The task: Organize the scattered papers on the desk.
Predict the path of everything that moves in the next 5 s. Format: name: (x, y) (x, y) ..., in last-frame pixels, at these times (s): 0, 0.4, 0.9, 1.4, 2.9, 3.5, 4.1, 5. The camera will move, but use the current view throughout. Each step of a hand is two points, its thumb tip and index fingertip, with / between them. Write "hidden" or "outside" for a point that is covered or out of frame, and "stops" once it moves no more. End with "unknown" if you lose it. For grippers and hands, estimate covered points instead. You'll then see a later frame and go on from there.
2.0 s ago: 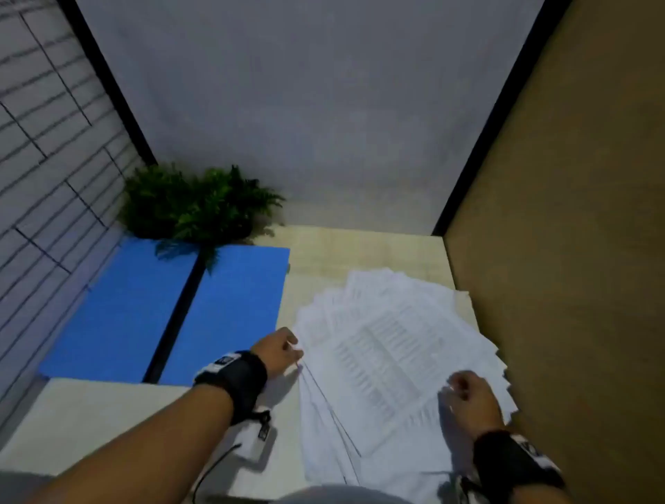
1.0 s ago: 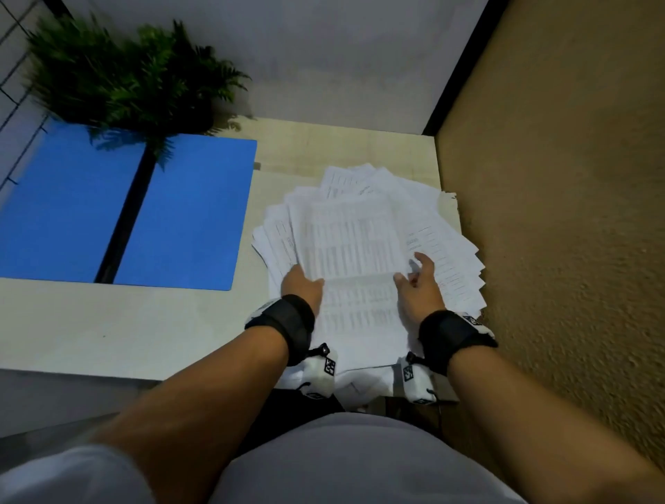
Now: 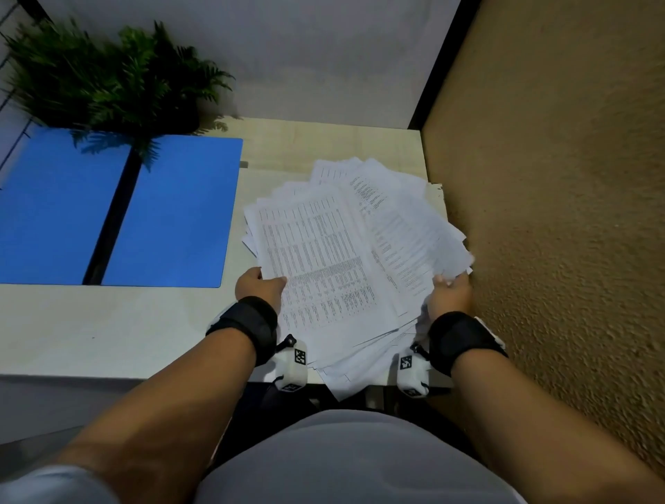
stack of white printed papers: (348, 267) (346, 275) (355, 268) (353, 259) (338, 269) (325, 274) (337, 272) (343, 274)
left hand: (288, 280)/(283, 274) (275, 266)/(271, 255) (285, 242)/(289, 238) (283, 257)/(286, 262) (301, 278)/(287, 249) (259, 284)/(255, 282) (290, 288)/(274, 263) (289, 273)/(286, 261)
right hand: (442, 280)/(447, 268) (412, 252)/(412, 255) (393, 266)/(404, 265) (377, 256)/(406, 242) (374, 260)/(369, 268) (377, 282)/(383, 276) (394, 279)/(411, 273) (420, 249)/(412, 254)

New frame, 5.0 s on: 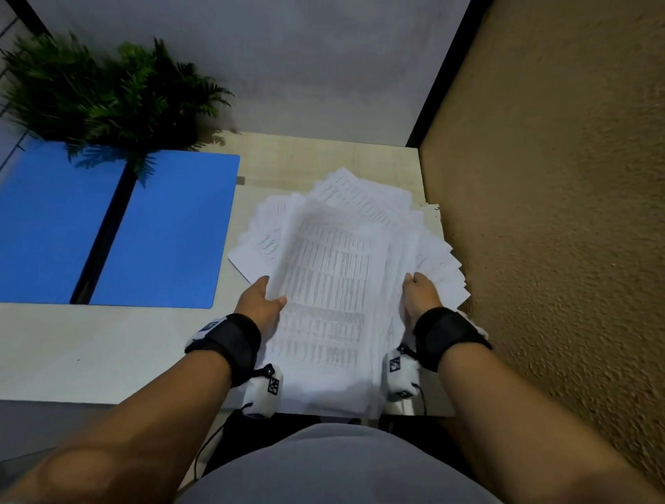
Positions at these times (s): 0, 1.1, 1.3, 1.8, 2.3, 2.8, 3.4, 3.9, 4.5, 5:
stack of white printed papers: (338, 296) (338, 277) (342, 268) (323, 289) (329, 295) (336, 292) (338, 283) (341, 292) (331, 293) (315, 293)
left hand: (283, 295)/(280, 283) (264, 273)/(273, 271) (274, 251)/(268, 242) (279, 293)/(268, 283) (288, 303)/(263, 291) (274, 307)/(267, 295) (268, 284)/(265, 285) (275, 280)/(256, 255) (258, 271)/(259, 275) (277, 287)/(257, 287)
right hand: (416, 273)/(408, 276) (367, 268)/(379, 264) (378, 270)/(405, 234) (381, 262)/(404, 253) (391, 284)/(395, 284) (440, 256)/(442, 255) (443, 216)/(444, 205) (398, 293)/(399, 275) (395, 255)/(387, 246) (358, 272)/(368, 273)

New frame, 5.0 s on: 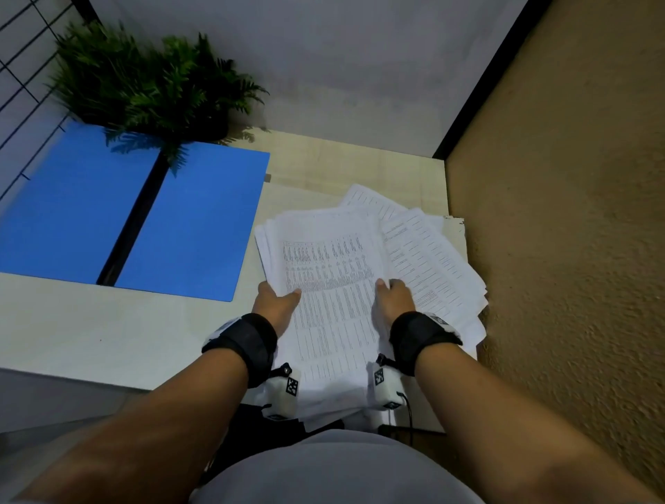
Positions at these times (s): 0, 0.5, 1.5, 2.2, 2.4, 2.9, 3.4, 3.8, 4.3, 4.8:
stack of white printed papers: (335, 296) (326, 283) (340, 274) (346, 297) (344, 299) (337, 310) (334, 311) (334, 309) (325, 306) (331, 310)
left hand: (298, 287)/(277, 285) (298, 302)/(294, 284) (314, 287)/(308, 267) (293, 297)/(282, 291) (289, 302)/(272, 297) (291, 308)/(280, 297) (288, 285)/(278, 288) (304, 293)/(276, 286) (299, 318)/(279, 299) (289, 324)/(275, 297)
right hand: (380, 279)/(388, 281) (367, 296)/(364, 279) (383, 306)/(383, 287) (427, 301)/(434, 304) (474, 271)/(477, 275) (624, 167)/(619, 162) (378, 276)/(388, 268) (386, 306)/(381, 295) (393, 292)/(403, 289) (480, 269)/(475, 268)

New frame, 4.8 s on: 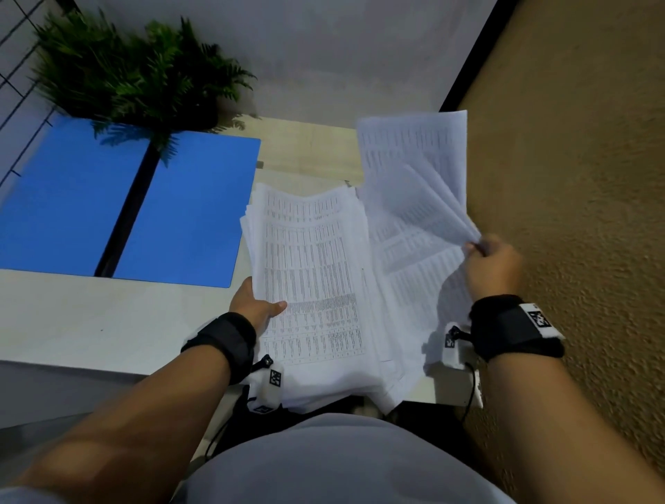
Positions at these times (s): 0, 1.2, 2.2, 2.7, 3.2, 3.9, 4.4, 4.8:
left hand: (287, 307)/(272, 282) (284, 311)/(262, 310) (275, 300)/(262, 283) (275, 302)/(263, 280) (285, 257)/(293, 264) (267, 269)/(273, 282) (286, 276)/(251, 263) (274, 295)/(268, 274)
right hand: (473, 243)/(469, 242) (397, 273)/(396, 274) (419, 276)/(423, 274) (522, 192)/(519, 185) (417, 205)/(411, 201) (396, 274)/(398, 282) (365, 303)/(375, 308) (406, 271)/(412, 275)

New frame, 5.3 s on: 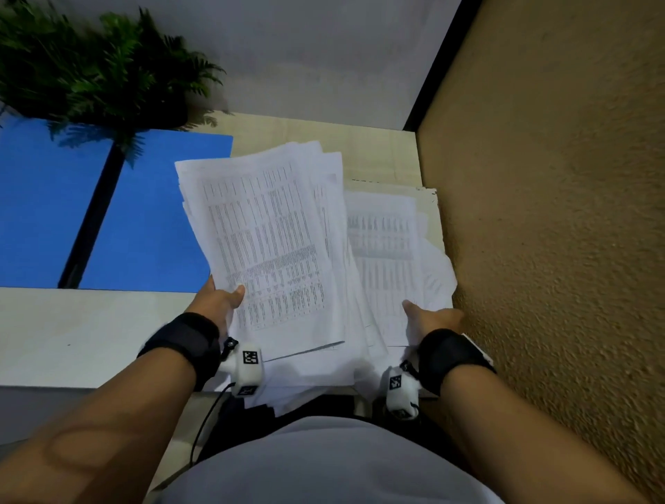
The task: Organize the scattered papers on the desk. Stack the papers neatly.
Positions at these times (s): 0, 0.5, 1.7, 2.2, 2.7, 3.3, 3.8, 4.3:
stack of white printed papers: (301, 272) (301, 285) (322, 282) (308, 277) (305, 274) (327, 276) (328, 295) (369, 183)
left hand: (243, 291)/(229, 269) (248, 291)/(244, 279) (278, 266)/(279, 252) (250, 268)/(245, 258) (245, 274)/(238, 260) (273, 306)/(260, 296) (298, 293)/(276, 282) (301, 230)/(304, 206)
right hand: (408, 306)/(440, 311) (381, 269)/(387, 268) (399, 278)/(409, 256) (408, 268)/(403, 264) (435, 246)/(436, 242) (392, 229)/(392, 217) (380, 292)/(375, 291) (387, 241)/(394, 216)

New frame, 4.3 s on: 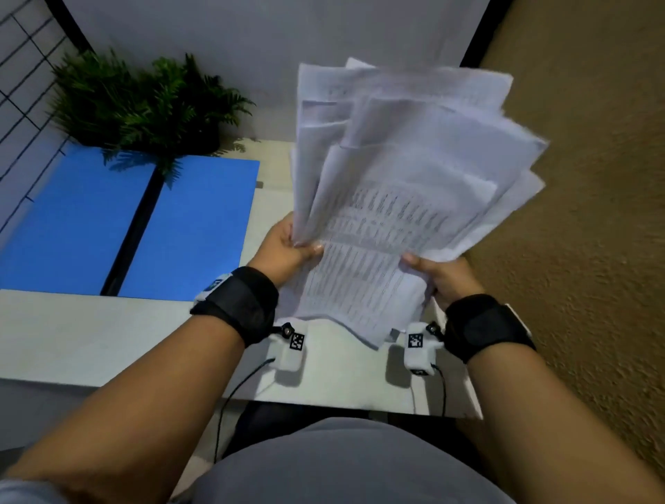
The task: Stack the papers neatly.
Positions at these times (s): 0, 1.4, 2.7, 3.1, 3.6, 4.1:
stack of white printed papers: (384, 203) (363, 243) (357, 205) (349, 211) (347, 216) (343, 217)
left hand: (321, 245)/(324, 223) (316, 252)/(307, 217) (320, 204)/(292, 163) (311, 166)/(271, 130) (295, 142)/(276, 126) (296, 142)/(291, 135)
right hand: (401, 257)/(409, 233) (451, 263)/(424, 271) (399, 207)/(466, 165) (433, 173)/(436, 154) (405, 190)/(406, 173) (388, 196)/(400, 172)

